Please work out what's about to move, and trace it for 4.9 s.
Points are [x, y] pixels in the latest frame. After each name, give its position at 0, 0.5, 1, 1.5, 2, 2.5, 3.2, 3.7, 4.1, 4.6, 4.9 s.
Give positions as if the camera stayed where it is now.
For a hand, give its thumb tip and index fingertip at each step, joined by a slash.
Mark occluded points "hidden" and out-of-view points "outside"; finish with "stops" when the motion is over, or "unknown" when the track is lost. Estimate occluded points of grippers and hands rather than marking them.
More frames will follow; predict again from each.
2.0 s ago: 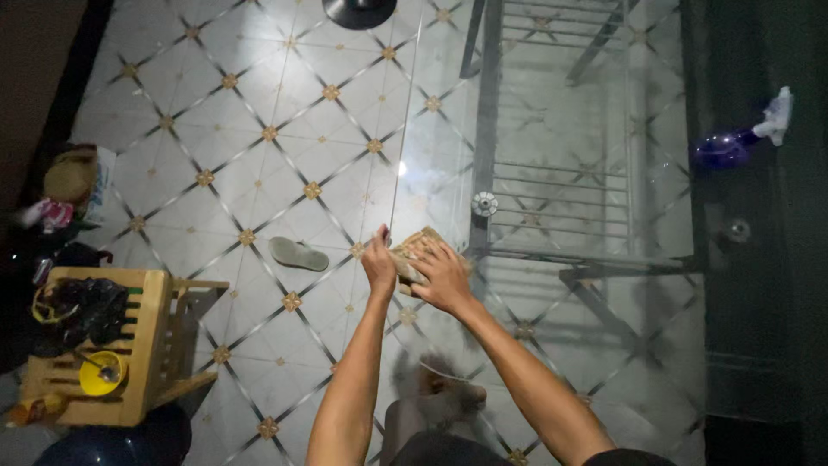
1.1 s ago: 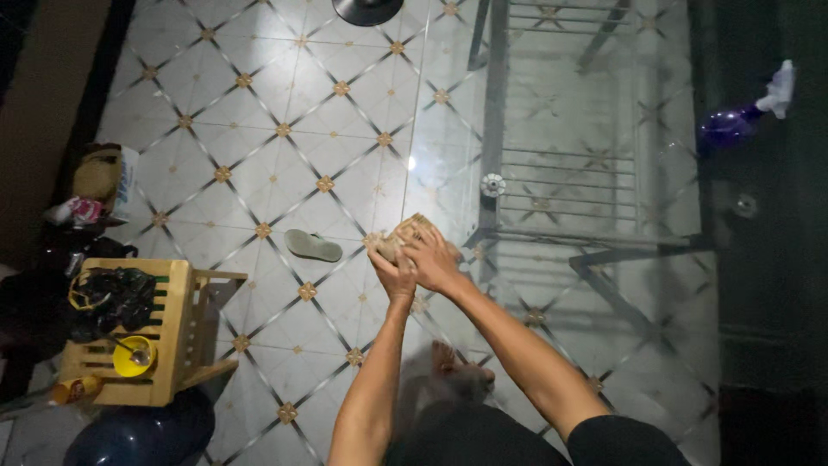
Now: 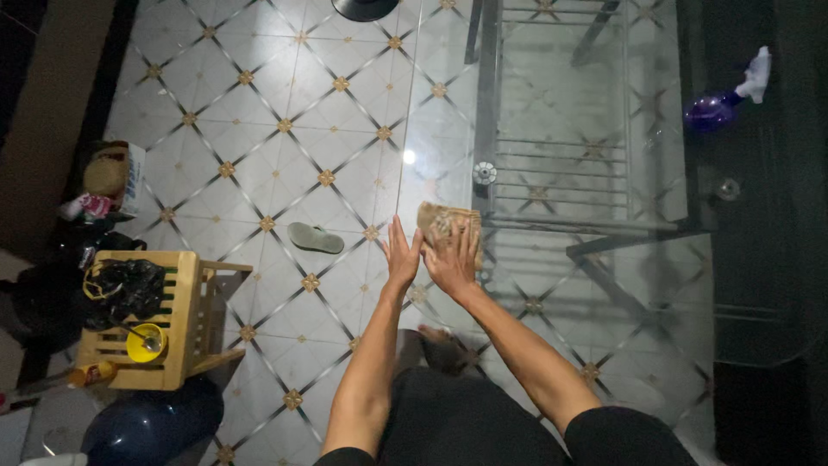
tan cleaning cloth: [450, 230] [449, 204] [461, 191] [465, 234] [470, 205] [474, 241] [517, 190] [466, 215] [489, 177] [542, 169] [469, 205]
left hand: [420, 233]/[395, 217] [457, 229]/[427, 198] [459, 234]/[434, 201] [433, 242]/[418, 221] [444, 245]/[415, 222] [439, 248]/[419, 223] [450, 257]/[430, 225] [450, 256]/[431, 225] [460, 252]/[427, 223] [464, 258]/[429, 223] [464, 258]/[430, 223]
right hand: [427, 252]/[433, 225] [433, 225]/[435, 196] [442, 212]/[453, 184] [452, 263]/[452, 233] [455, 222]/[462, 189] [464, 268]/[465, 236] [493, 206]/[511, 181] [453, 241]/[454, 210] [470, 195]/[482, 167] [517, 180]/[536, 162] [462, 231]/[459, 204]

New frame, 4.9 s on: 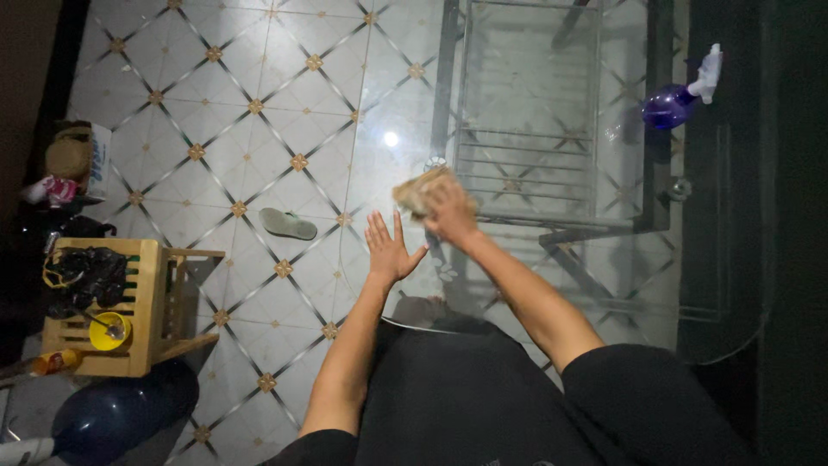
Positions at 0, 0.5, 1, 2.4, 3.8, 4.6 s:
tan cleaning cloth: [431, 195] [439, 178] [487, 154] [476, 161] [526, 112] [511, 125]
left hand: [426, 248]/[393, 213] [424, 246]/[392, 209] [403, 214]/[386, 191] [443, 166]/[433, 143] [440, 151]/[435, 129] [443, 156]/[436, 135]
right hand: [424, 221]/[421, 194] [438, 204]/[432, 171] [457, 165]/[479, 139] [459, 178]/[467, 152] [499, 119]/[519, 99] [487, 137]/[505, 116]

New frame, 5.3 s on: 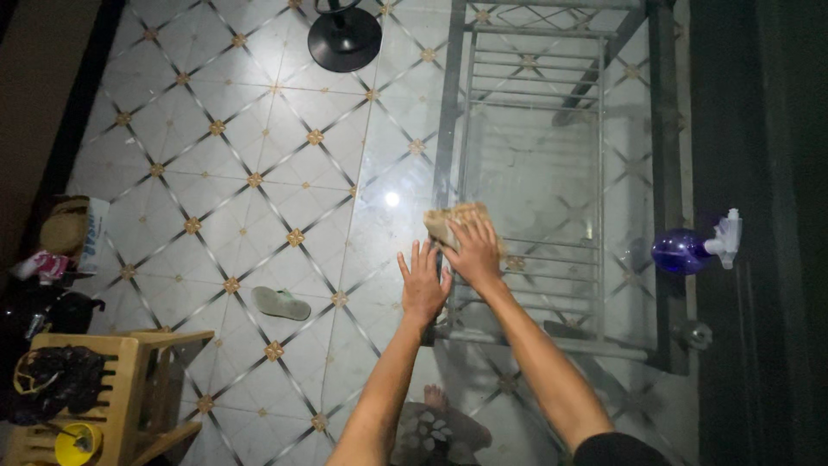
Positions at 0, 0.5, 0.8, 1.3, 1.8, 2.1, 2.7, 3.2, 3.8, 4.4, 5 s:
tan cleaning cloth: [463, 229] [482, 190] [445, 175] [407, 212] [404, 191] [376, 196] [377, 177] [396, 221] [428, 212] [408, 262] [430, 219]
left hand: [446, 271]/[434, 248] [448, 271]/[437, 249] [449, 271]/[437, 248] [447, 269]/[439, 249] [402, 274]/[389, 254] [400, 272]/[389, 252] [400, 272]/[388, 252] [390, 266]/[384, 250] [387, 311]/[376, 292] [390, 308]/[378, 289] [390, 304]/[377, 287]
right hand: [438, 245]/[449, 219] [454, 197]/[472, 173] [418, 187]/[434, 161] [400, 239]/[395, 215] [383, 211]/[392, 178] [361, 226]/[359, 194] [363, 193]/[367, 166] [391, 244]/[386, 220] [405, 228]/[416, 197] [401, 290]/[393, 263] [406, 233]/[415, 203]

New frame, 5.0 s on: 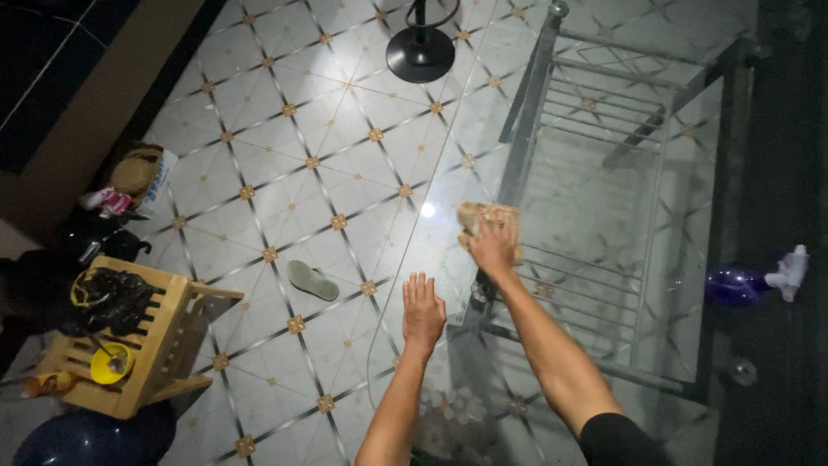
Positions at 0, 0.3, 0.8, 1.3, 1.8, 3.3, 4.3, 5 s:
tan cleaning cloth: [489, 229] [466, 260] [511, 271] [489, 319] [507, 296] [466, 240] [465, 221] [441, 257]
left hand: [437, 297]/[429, 278] [437, 297]/[430, 279] [440, 303]/[435, 282] [440, 318]/[433, 293] [441, 346]/[424, 322] [426, 309]/[409, 288] [427, 311]/[411, 288] [425, 308]/[417, 284]
right hand: [464, 237]/[478, 211] [454, 281]/[453, 257] [489, 282]/[502, 259] [472, 343]/[476, 317] [481, 305]/[500, 278] [448, 261]/[451, 233] [451, 236]/[457, 209] [435, 278]/[430, 252]

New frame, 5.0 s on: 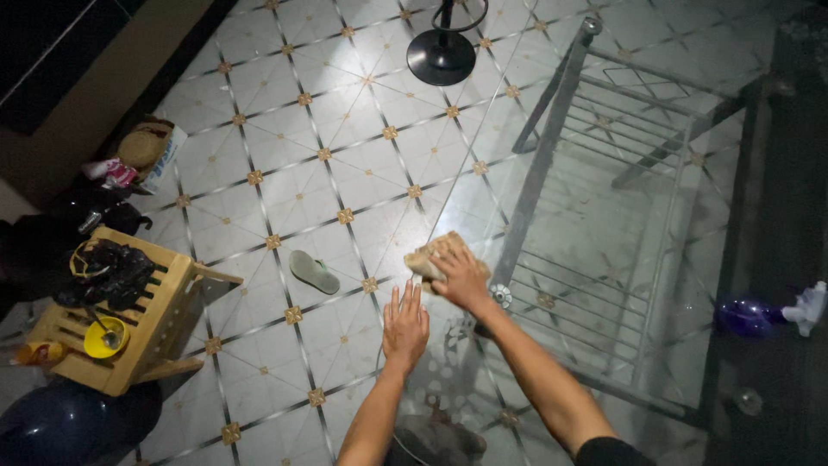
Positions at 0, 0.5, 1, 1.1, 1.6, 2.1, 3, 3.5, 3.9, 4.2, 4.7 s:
tan cleaning cloth: [444, 261] [495, 273] [476, 322] [478, 332] [490, 298] [480, 332] [455, 336] [504, 306] [496, 334] [550, 341] [544, 296]
left hand: [423, 310]/[417, 285] [425, 310]/[414, 285] [431, 326]/[431, 306] [430, 331]/[428, 309] [426, 354]/[424, 334] [422, 352]/[425, 335] [421, 359]/[420, 337] [427, 353]/[425, 327] [455, 348]/[456, 325] [493, 354]/[493, 327] [498, 348]/[495, 326]
right hand: [436, 282]/[434, 255] [474, 282]/[491, 258] [461, 345]/[464, 319] [466, 355]/[466, 328] [470, 313]/[481, 287] [475, 360]/[471, 329] [440, 363]/[442, 333] [479, 317]/[495, 290] [475, 355]/[482, 327] [522, 353]/[540, 329] [516, 304]/[536, 281]

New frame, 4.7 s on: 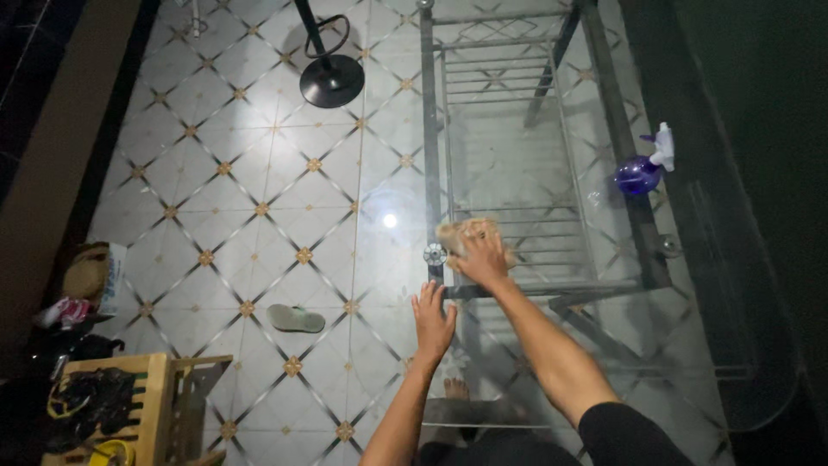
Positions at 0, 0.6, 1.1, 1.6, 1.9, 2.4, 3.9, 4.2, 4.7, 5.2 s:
tan cleaning cloth: [472, 242] [507, 268] [492, 262] [521, 268] [537, 248] [515, 269] [569, 262] [573, 237] [537, 265] [554, 238]
left hand: [453, 305]/[442, 287] [474, 304]/[459, 280] [479, 305]/[462, 282] [485, 293]/[459, 274] [489, 302]/[461, 279] [485, 300]/[459, 279] [514, 290]/[497, 261] [515, 285]/[496, 261] [496, 273]/[488, 257] [479, 280]/[468, 260]
right hand: [452, 261]/[461, 232] [483, 282]/[499, 257] [478, 279]/[481, 252] [506, 288]/[510, 261] [517, 258]/[526, 232] [504, 289]/[502, 261] [546, 276]/[561, 251] [548, 241]/[566, 220] [526, 286]/[523, 264] [531, 249]/[545, 222]

